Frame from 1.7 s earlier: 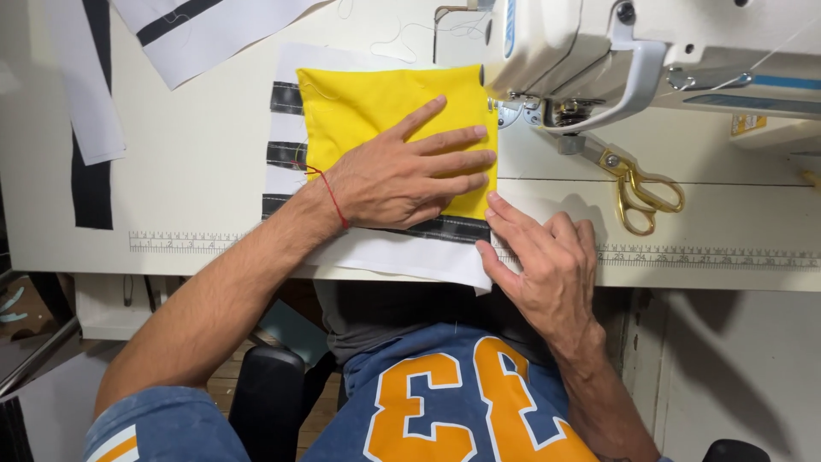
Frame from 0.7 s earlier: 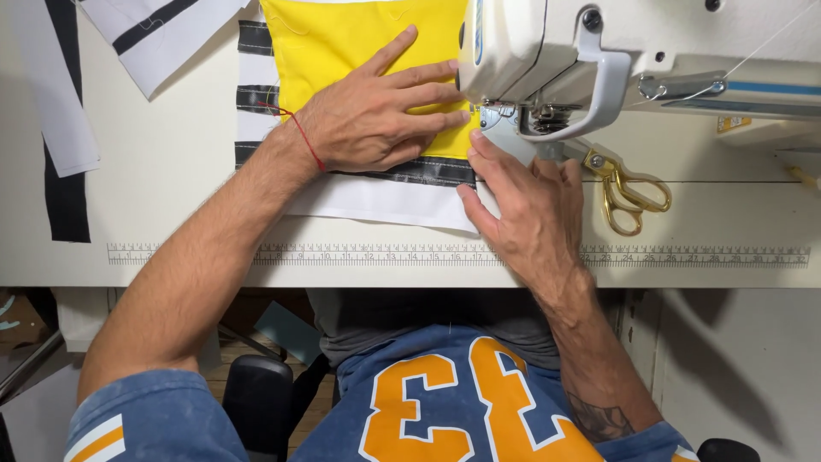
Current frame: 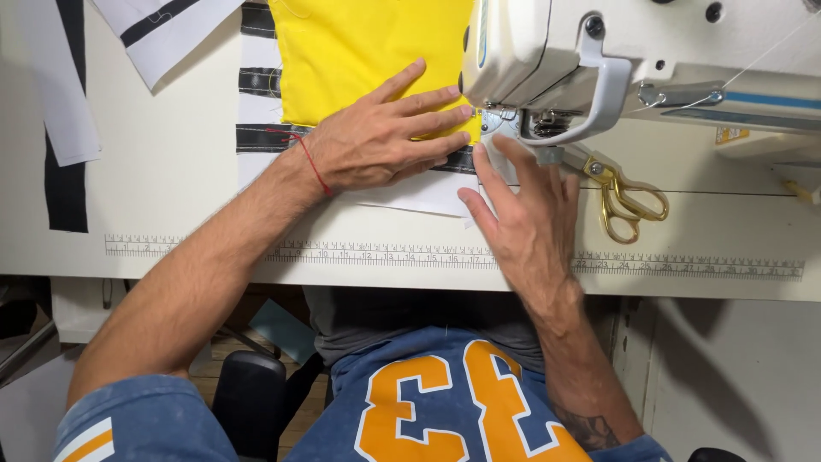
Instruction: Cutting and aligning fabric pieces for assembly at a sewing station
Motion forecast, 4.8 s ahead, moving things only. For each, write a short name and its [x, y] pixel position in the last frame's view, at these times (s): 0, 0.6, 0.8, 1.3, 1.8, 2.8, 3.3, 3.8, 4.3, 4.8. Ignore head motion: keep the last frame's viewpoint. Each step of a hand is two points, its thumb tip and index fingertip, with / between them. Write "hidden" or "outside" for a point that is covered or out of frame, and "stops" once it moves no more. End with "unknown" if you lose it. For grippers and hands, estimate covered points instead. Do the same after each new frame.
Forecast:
striped fabric panel with yellow pocket: [362, 90] [361, 77] [357, 73] [359, 68] [353, 66] [348, 49] [347, 50] [345, 50] [340, 74] [313, 110]
gold-handled scissors: [604, 176] [604, 176] [604, 176] [604, 176] [604, 176] [604, 176] [604, 176] [604, 176] [593, 188] [523, 282]
left hand: [431, 149]/[464, 136] [446, 143]/[465, 121] [445, 141]/[467, 115] [443, 130]/[467, 103] [413, 119]/[479, 128] [393, 119]/[433, 119] [399, 123]/[435, 128] [394, 128]/[437, 132] [417, 138]/[432, 137] [403, 171]/[407, 166]
right hand: [463, 189]/[478, 149] [469, 191]/[478, 157] [471, 185]/[480, 149] [483, 185]/[496, 142] [674, 196]/[697, 186] [733, 210]/[815, 197] [734, 213]/[761, 194] [739, 218]/[788, 201] [605, 235]/[617, 187] [543, 326]/[520, 281]

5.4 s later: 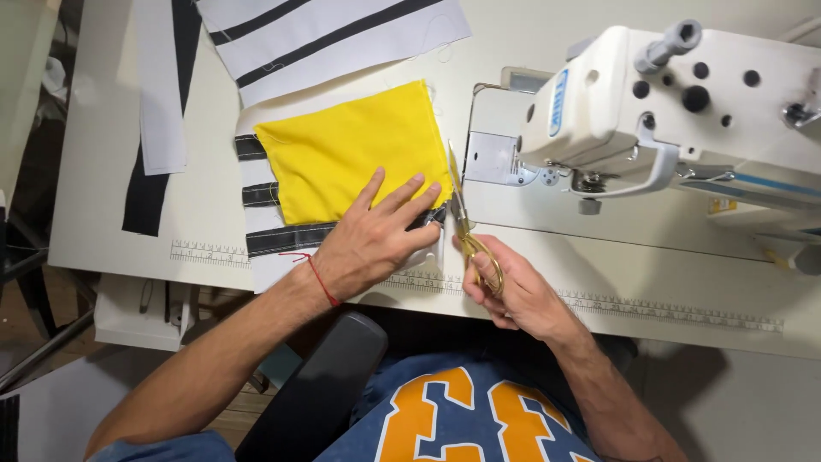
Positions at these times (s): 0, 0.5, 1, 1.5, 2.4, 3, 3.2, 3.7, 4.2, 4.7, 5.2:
striped fabric panel with yellow pocket: [344, 182] [325, 215] [331, 239] [311, 232] [282, 235] [282, 235] [282, 235] [305, 290] [243, 405] [295, 372] [315, 244]
gold-handled scissors: [464, 234] [510, 252] [435, 296] [425, 293] [423, 294] [518, 322] [627, 290] [647, 246] stops
left hand: [434, 246]/[451, 226] [412, 254]/[424, 238] [439, 143]/[419, 156] [431, 171]/[411, 168] [451, 61]/[461, 64] outside outside [281, 320]/[287, 250] [269, 318]/[245, 317] [252, 208]/[170, 241] [402, 250]/[399, 190]
right hand: [483, 250]/[455, 242] [542, 279]/[484, 261] [462, 311]/[412, 309] [446, 312]/[407, 315] [471, 307]/[410, 328] [519, 355]/[502, 323] [617, 320]/[619, 292] [574, 275]/[583, 253] [439, 293]/[430, 287] [440, 196]/[435, 181] [432, 211]/[431, 155]

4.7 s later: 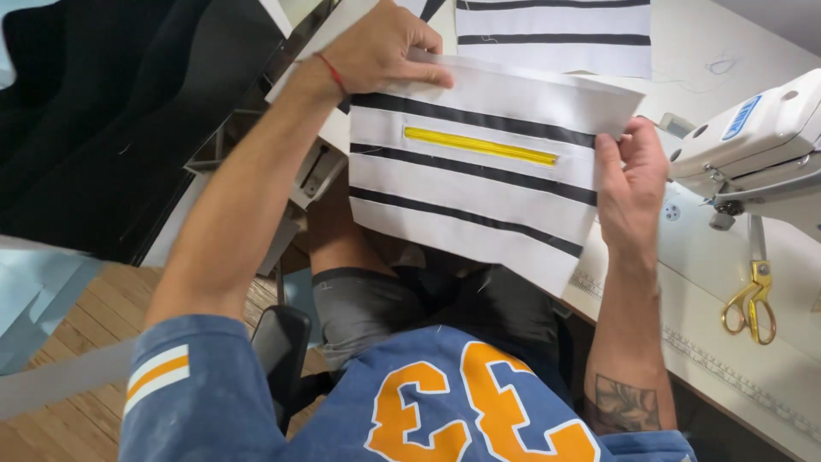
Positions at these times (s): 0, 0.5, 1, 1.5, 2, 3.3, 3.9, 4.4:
striped fabric panel with yellow pocket: [481, 167] [482, 136] [476, 134] [471, 134] [473, 137] [491, 158] stops
gold-handled scissors: [758, 277] [758, 277] [758, 277] [758, 277] [752, 340] [435, 118] [551, 167] [583, 226]
left hand: [457, 87]/[402, 76] [522, 193]/[542, 147] [420, 143]/[420, 93] [411, 121]/[401, 125] [404, 109]/[400, 120] [417, 136]/[412, 143] [517, 110]/[520, 102] [571, 142]/[567, 144]
right hand: [602, 136]/[602, 124] [562, 173]/[590, 122] [532, 180]/[539, 146] [601, 221]/[601, 218] [749, 358]/[755, 354] [454, 183]/[425, 213] [559, 232]/[518, 256] [566, 278]/[539, 303]

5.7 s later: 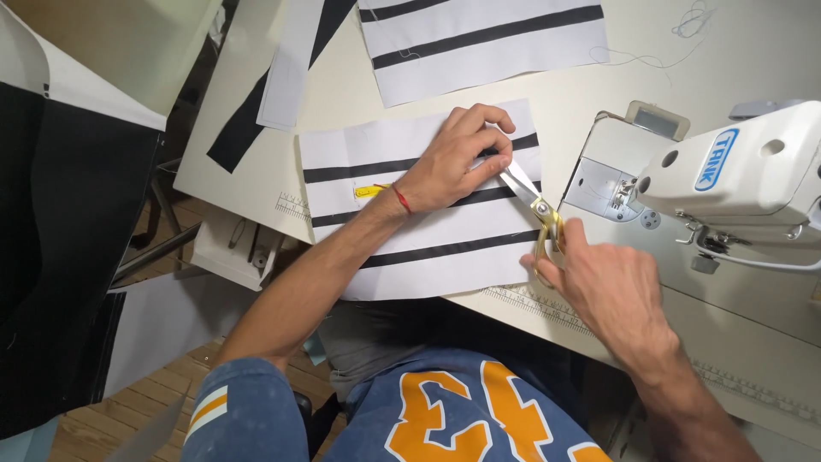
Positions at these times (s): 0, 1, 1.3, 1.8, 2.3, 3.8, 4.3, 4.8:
striped fabric panel with yellow pocket: [426, 205] [422, 197] [422, 197] [422, 197] [422, 197] [415, 193] [408, 199] [404, 200]
gold-handled scissors: [545, 216] [556, 237] [555, 234] [561, 241] [699, 303] [539, 232] [528, 222] [495, 195]
left hand: [510, 157]/[506, 163] [467, 139]/[463, 149] [474, 146]/[470, 147] [454, 117]/[454, 129] [498, 377]/[486, 380] [441, 126]/[446, 139] [426, 127]/[434, 137] [430, 131]/[441, 140]
right hand: [525, 264]/[579, 250] [538, 283]/[591, 272] [540, 281]/[590, 271] [543, 285]/[592, 276] [669, 335]/[696, 333] [539, 276]/[561, 253] [528, 267]/[548, 230] [501, 241]/[517, 205]

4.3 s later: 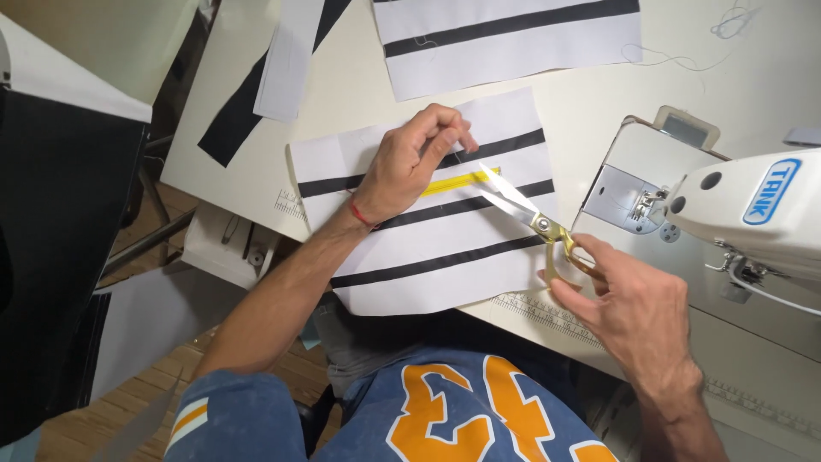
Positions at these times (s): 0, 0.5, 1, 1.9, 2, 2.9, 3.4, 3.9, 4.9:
striped fabric panel with yellow pocket: [427, 205] [423, 206] [427, 216] [431, 223] [430, 216] [443, 191] [454, 217] outside [295, 407]
gold-handled scissors: [549, 230] [516, 200] [653, 293] [696, 307] stops
left hand: [454, 130]/[460, 140] [458, 134]/[468, 144] [286, 230]/[279, 254] [431, 266]/[406, 166] [410, 277]/[373, 167] [307, 200]/[309, 196] [165, 254]/[140, 271] outside outside
right hand: [547, 278]/[571, 240] [522, 250]/[541, 213] [634, 332]/[657, 300] [424, 230]/[451, 149] [445, 230]/[486, 149] [565, 141]/[582, 125] [700, 147]/[780, 136] unknown

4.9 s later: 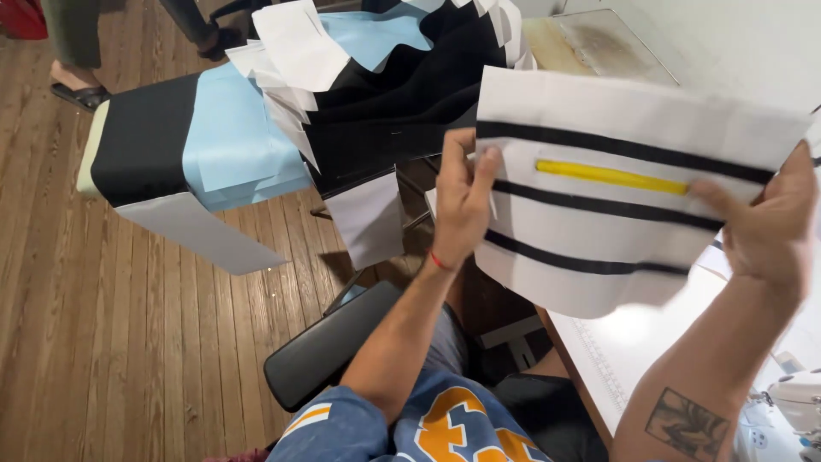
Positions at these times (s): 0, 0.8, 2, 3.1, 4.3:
striped fabric panel with yellow pocket: [622, 193] [651, 167] [662, 183] [601, 238] [608, 250]
left hand: [493, 152]/[491, 145] [553, 170]/[552, 149] [544, 181]/[536, 168] [542, 204]/[529, 208] [644, 206]/[625, 190]
right hand: [689, 185]/[753, 120] [777, 191]/[799, 183] [796, 121]/[787, 137] [663, 236]/[664, 241] [557, 274]/[578, 254]

